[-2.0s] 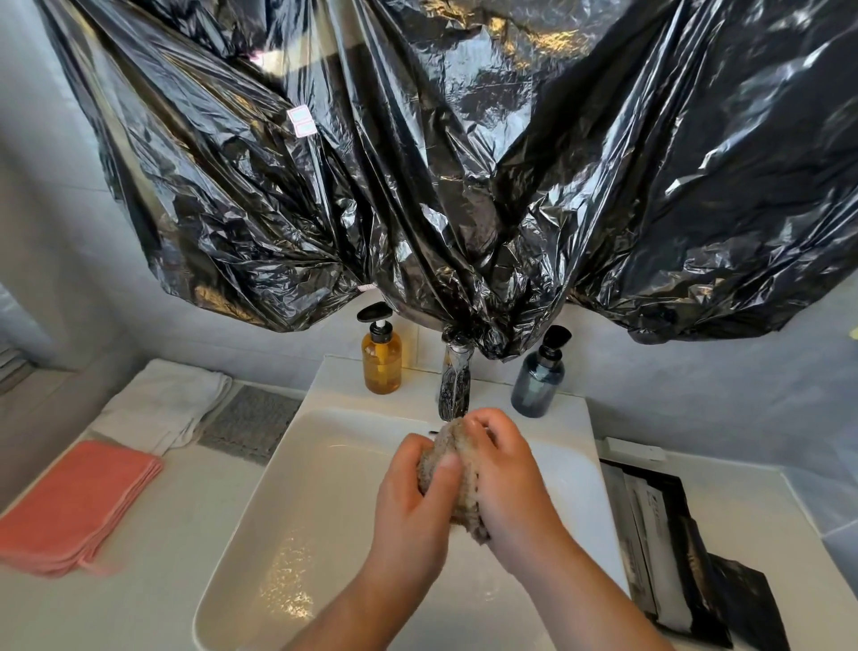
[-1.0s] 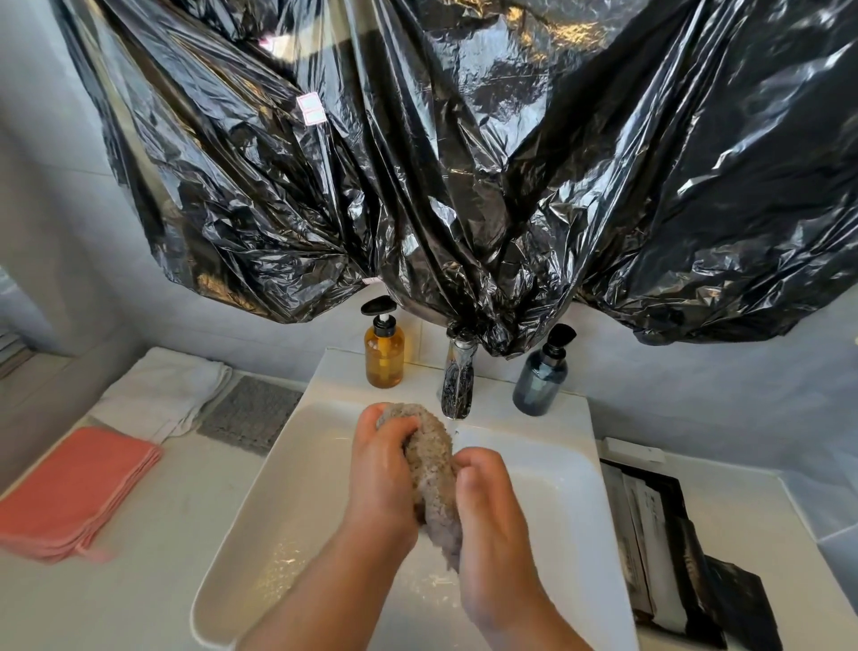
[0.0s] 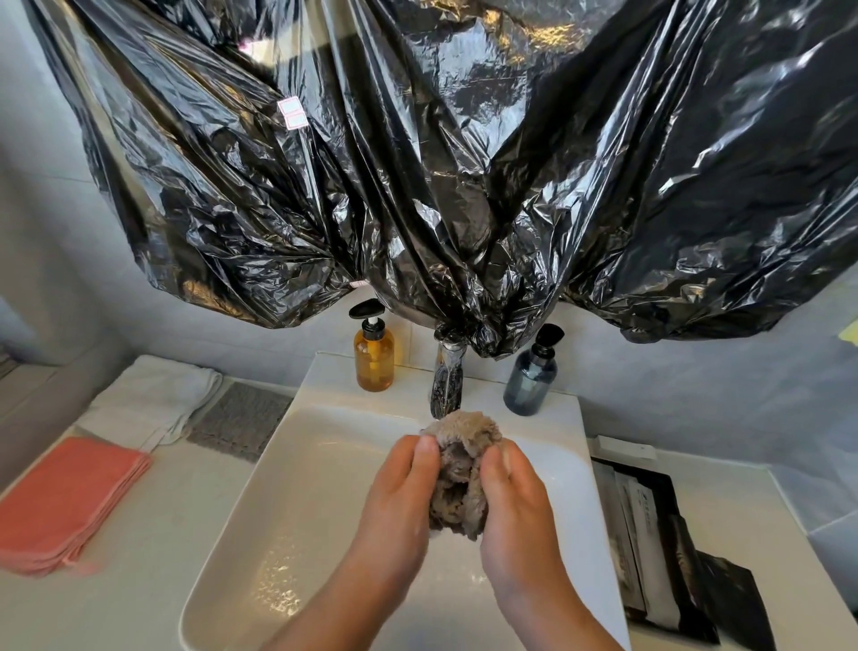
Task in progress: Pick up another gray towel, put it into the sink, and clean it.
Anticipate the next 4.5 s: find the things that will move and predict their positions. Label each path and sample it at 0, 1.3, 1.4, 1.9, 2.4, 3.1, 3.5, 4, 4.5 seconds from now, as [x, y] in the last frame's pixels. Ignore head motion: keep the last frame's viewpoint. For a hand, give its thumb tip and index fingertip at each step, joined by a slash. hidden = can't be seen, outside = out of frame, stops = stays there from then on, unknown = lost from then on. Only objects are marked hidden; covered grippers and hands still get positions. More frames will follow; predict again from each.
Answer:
wet gray towel: [459, 470] [444, 497] [441, 491] [435, 468] [430, 483] [428, 482] [437, 470] [436, 495] [450, 481]
left hand: [438, 430]/[454, 445] [440, 429]/[469, 486] [441, 448]/[449, 502] [438, 444]/[447, 479] [375, 436]/[389, 450] [428, 465]/[420, 471] [426, 428]/[441, 442] [422, 406]/[428, 442] [430, 452]/[433, 463]
right hand: [488, 436]/[456, 444] [473, 404]/[462, 439] [491, 390]/[481, 422] [461, 453]/[453, 483] [480, 460]/[453, 465] [491, 446]/[480, 470] [467, 460]/[442, 430] [453, 456]/[434, 486] [497, 444]/[468, 446]

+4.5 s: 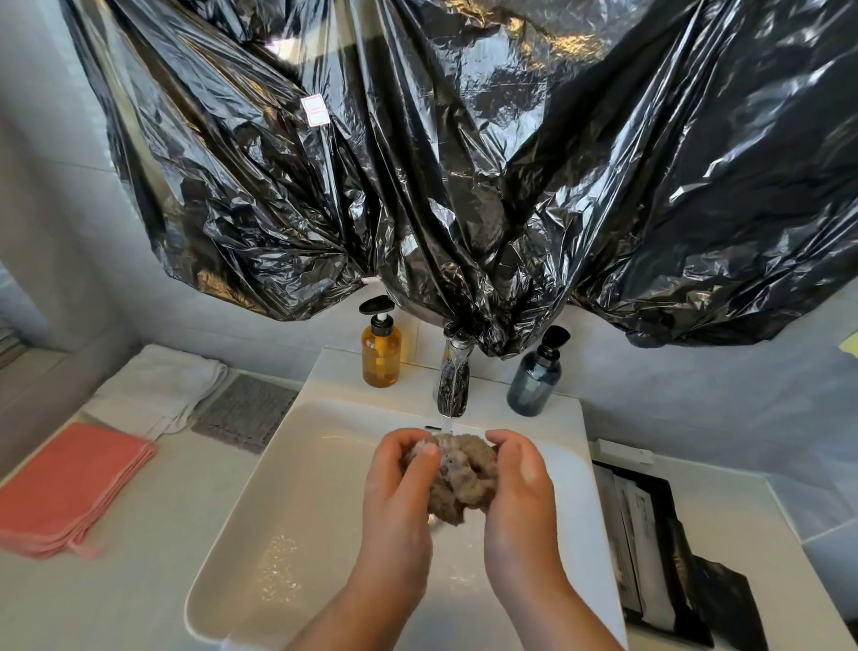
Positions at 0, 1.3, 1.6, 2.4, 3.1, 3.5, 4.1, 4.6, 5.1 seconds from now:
wet gray towel: [459, 474] [462, 466] [458, 481] [452, 505] [466, 501] [441, 477] [453, 456] [444, 462] [461, 478]
left hand: [442, 444]/[443, 455] [461, 457]/[457, 445] [435, 415]/[446, 436] [463, 418]/[470, 458] [461, 436]/[465, 475] [421, 398]/[451, 429] [442, 472]/[426, 456] [430, 462]/[443, 446] [462, 409]/[449, 442]
right hand: [504, 440]/[476, 441] [503, 420]/[486, 428] [483, 466]/[460, 458] [479, 423]/[462, 454] [477, 431]/[476, 461] [472, 462]/[449, 481] [516, 408]/[495, 421] [477, 459]/[445, 437] [478, 457]/[470, 482]

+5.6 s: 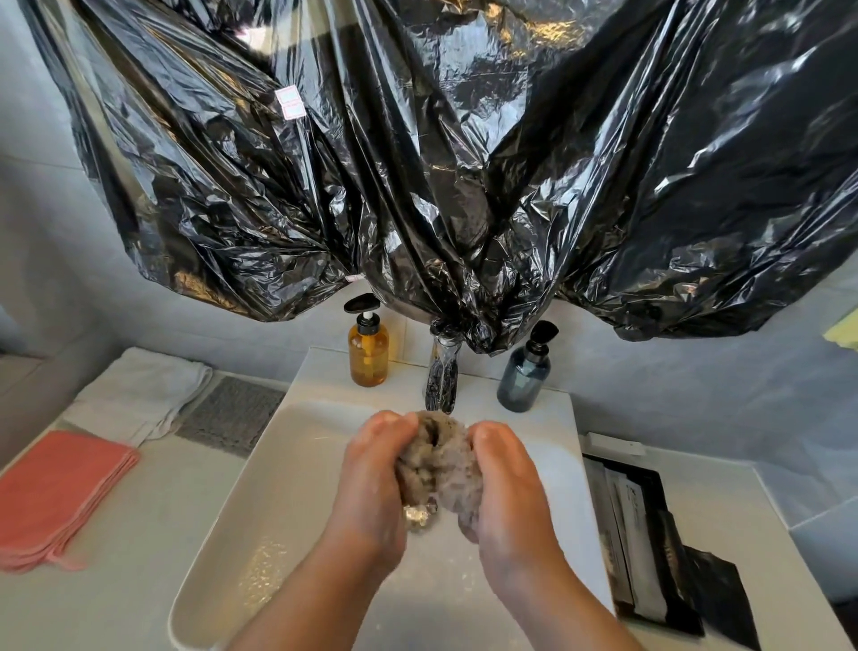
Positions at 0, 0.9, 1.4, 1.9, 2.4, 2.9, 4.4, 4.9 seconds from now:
wet gray towel: [440, 466] [423, 460] [444, 452] [424, 471] [448, 504] [444, 501] [404, 470] [427, 475]
left hand: [421, 411]/[420, 438] [391, 445]/[425, 426] [439, 422]/[457, 449] [386, 407]/[418, 433] [454, 444]/[473, 497] [461, 450]/[467, 486] [381, 435]/[394, 459] [415, 419]/[432, 457]
right hand: [471, 419]/[457, 454] [463, 446]/[461, 469] [455, 437]/[441, 459] [470, 437]/[447, 457] [474, 385]/[481, 427] [476, 399]/[467, 445] [431, 443]/[412, 444] [434, 431]/[422, 442]

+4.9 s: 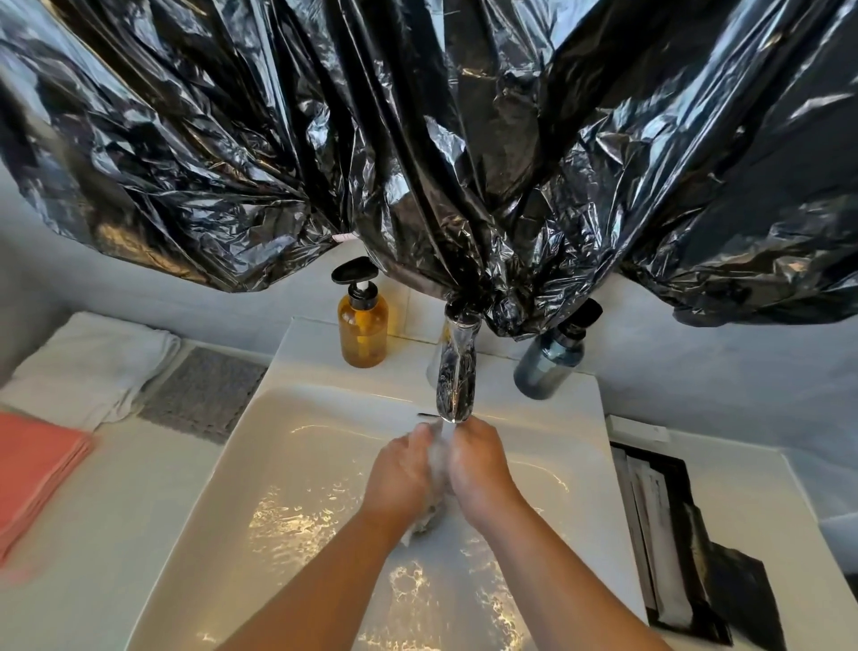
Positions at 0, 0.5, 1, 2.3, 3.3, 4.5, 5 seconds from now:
wet gray towel: [436, 483] [405, 457] [422, 468] [447, 480] [424, 470] [448, 486] [429, 471]
left hand: [421, 416]/[442, 463] [362, 426]/[388, 424] [391, 411]/[413, 450] [453, 500]/[454, 475] [375, 444]/[384, 456] [452, 435]/[457, 451] [398, 414]/[437, 422]
right hand: [444, 429]/[429, 441] [429, 429]/[416, 434] [463, 408]/[450, 438] [453, 427]/[445, 426] [477, 493]/[459, 489] [476, 405]/[457, 429] [460, 453]/[440, 444]

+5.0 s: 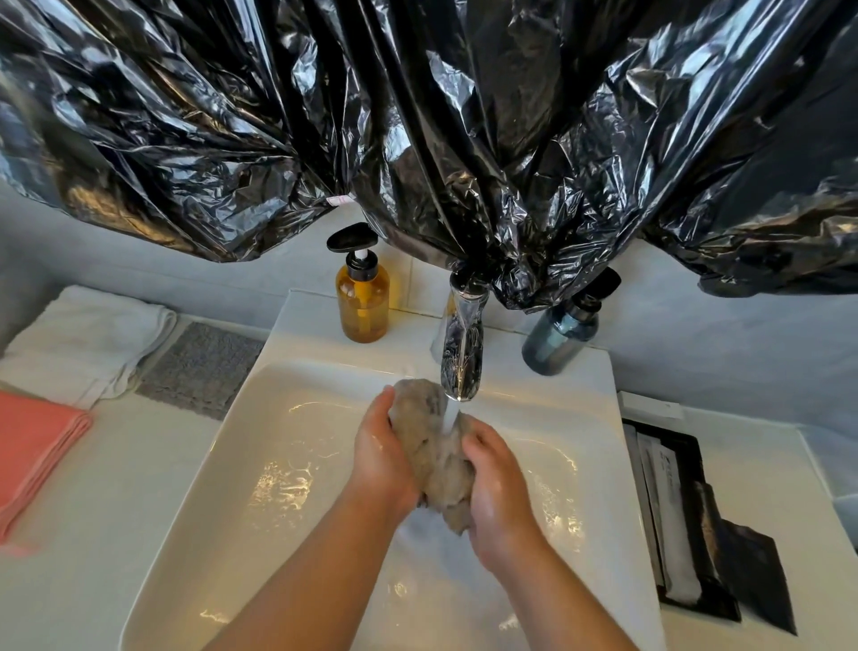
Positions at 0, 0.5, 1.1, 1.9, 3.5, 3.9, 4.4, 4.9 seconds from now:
wet gray towel: [433, 450] [442, 450] [431, 456] [436, 461] [447, 474] [437, 444] [433, 448] [439, 435]
left hand: [401, 391]/[442, 399] [434, 407]/[455, 447] [424, 399]/[441, 414] [416, 405]/[446, 416] [453, 417]/[453, 435] [414, 415]/[449, 426] [444, 401]/[453, 412] [412, 411]/[413, 400]
right hand: [466, 431]/[445, 422] [456, 391]/[448, 400] [443, 417]/[440, 420] [460, 450]/[448, 422] [466, 404]/[452, 424] [468, 413]/[456, 384] [462, 415]/[443, 425] [465, 444]/[448, 408]

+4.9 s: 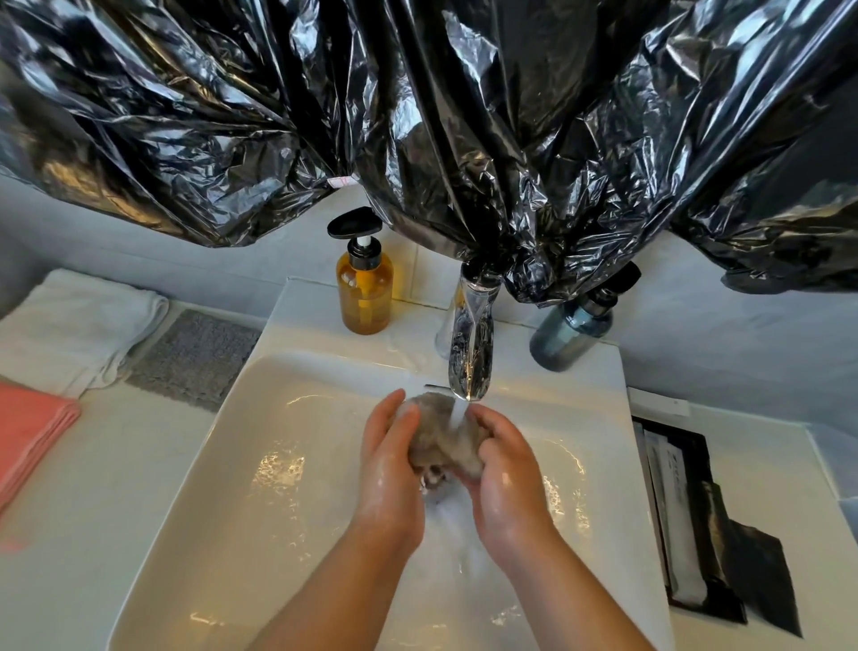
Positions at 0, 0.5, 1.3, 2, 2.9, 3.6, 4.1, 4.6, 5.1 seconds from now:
wet gray towel: [444, 434] [445, 452] [455, 455] [447, 461] [434, 424] [442, 454] [437, 460] [440, 440] [444, 451]
left hand: [416, 408]/[417, 396] [444, 425]/[447, 440] [472, 425]/[466, 442] [406, 431]/[435, 415] [399, 387]/[417, 362] [458, 429]/[466, 427] [449, 404]/[454, 423] [445, 421]/[453, 401] [453, 421]/[466, 432]
right hand: [471, 443]/[454, 406] [474, 412]/[458, 416] [475, 406]/[469, 425] [452, 433]/[473, 440] [446, 436]/[424, 420] [468, 415]/[448, 416] [471, 425]/[448, 436] [471, 423]/[466, 423] [480, 417]/[468, 435]

